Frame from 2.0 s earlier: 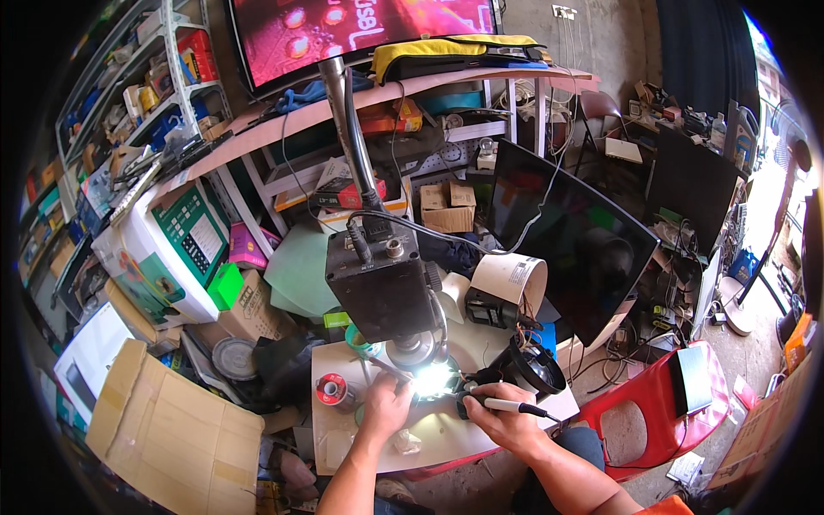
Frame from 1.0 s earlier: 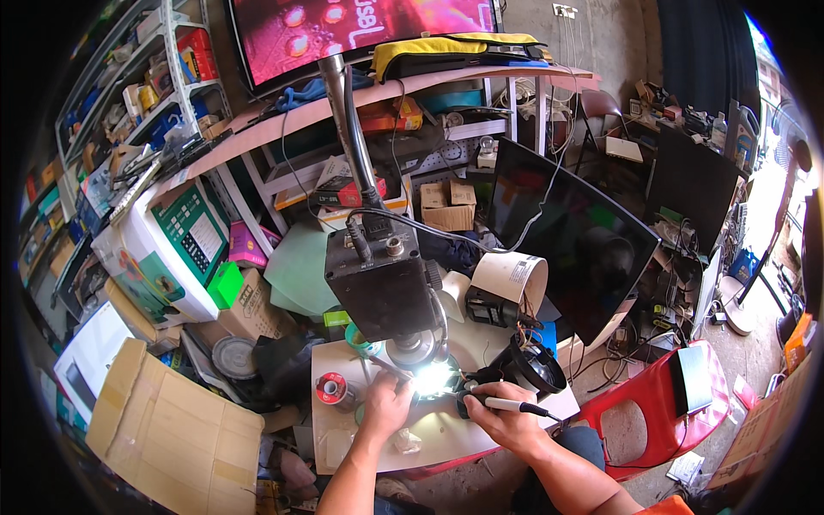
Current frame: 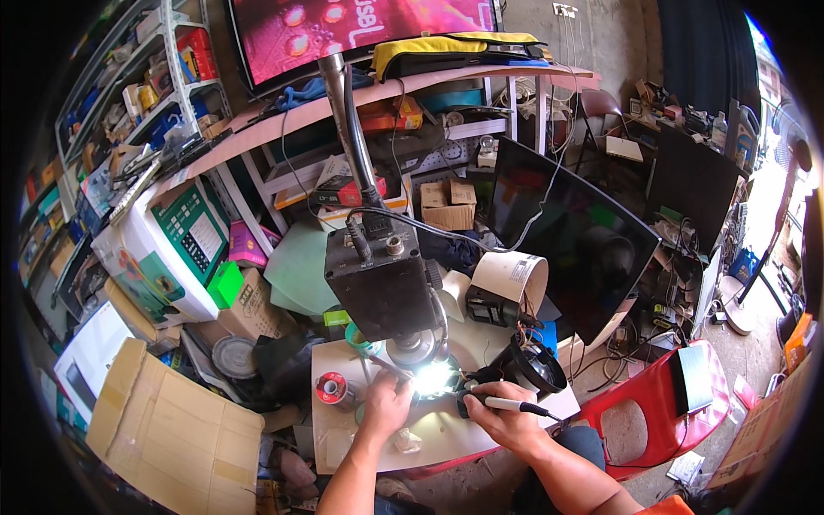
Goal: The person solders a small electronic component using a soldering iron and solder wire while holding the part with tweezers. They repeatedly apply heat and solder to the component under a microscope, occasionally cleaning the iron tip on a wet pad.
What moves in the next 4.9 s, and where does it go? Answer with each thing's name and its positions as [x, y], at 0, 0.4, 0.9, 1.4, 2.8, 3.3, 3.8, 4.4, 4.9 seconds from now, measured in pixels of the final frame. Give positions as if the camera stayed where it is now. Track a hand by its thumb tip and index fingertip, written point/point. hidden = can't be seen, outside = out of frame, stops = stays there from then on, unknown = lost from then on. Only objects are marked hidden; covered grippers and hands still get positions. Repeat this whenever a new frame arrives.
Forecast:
white and black soldering iron: [492, 402] [492, 401] [492, 402] hidden [492, 403] [491, 403] [495, 402] [497, 402] [515, 393]
metal tweezers: [389, 366] [388, 367] [388, 367] [388, 367] [389, 368] [389, 368] [389, 369] [384, 367] [368, 366]

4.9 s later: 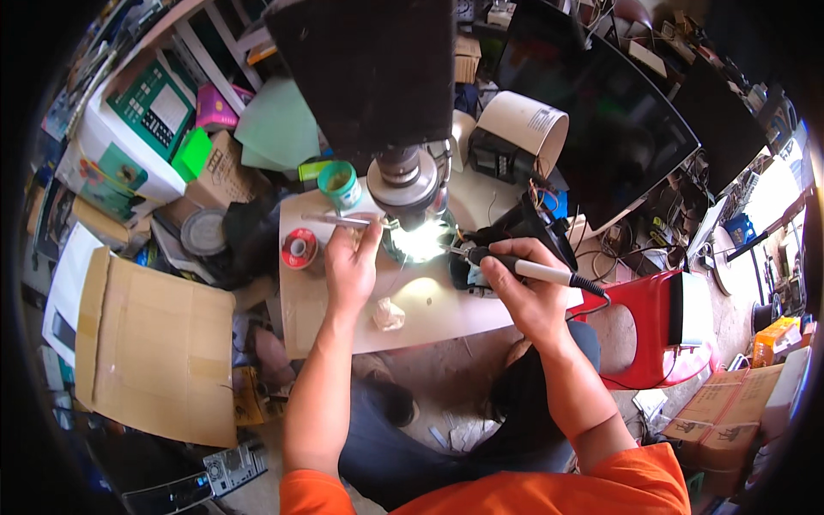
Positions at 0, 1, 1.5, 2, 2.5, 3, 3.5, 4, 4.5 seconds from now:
white and black soldering iron: [523, 268] [504, 287] [500, 292] [490, 291] stops
right hand: [486, 264]/[494, 249] [478, 283]/[476, 265] [481, 300]/[476, 290] [473, 298]/[473, 293] stops

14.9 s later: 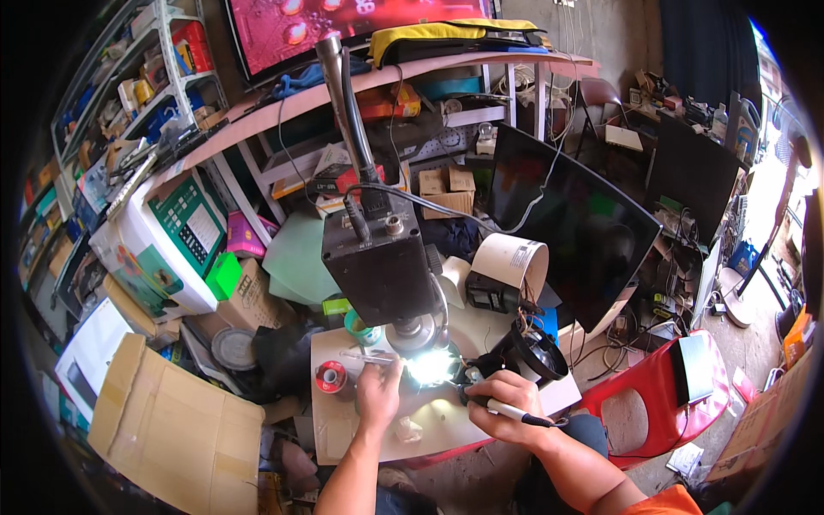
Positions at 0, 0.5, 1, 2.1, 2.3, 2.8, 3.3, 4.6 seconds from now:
white and black soldering iron: [496, 406] [501, 404] [523, 392] [618, 324] [654, 332] [636, 365] [534, 367] [499, 395]
metal tweezers: [371, 358] [367, 359] [356, 362] [321, 346] [315, 351] [307, 381] [356, 363] [368, 355]
left hand: [396, 361]/[394, 356] [394, 363]/[392, 357] [387, 363]/[386, 358] [355, 338]/[355, 331] [349, 344]/[349, 335] [338, 375]/[337, 362] [383, 363]/[381, 354] [397, 355]/[395, 347]
right hand: [475, 407]/[474, 401] [477, 404]/[481, 393] [494, 391]/[508, 384] [646, 329]/[635, 327] [680, 341]/[666, 344] [670, 371]/[650, 355] [520, 371]/[528, 355] [482, 395]/[492, 385]

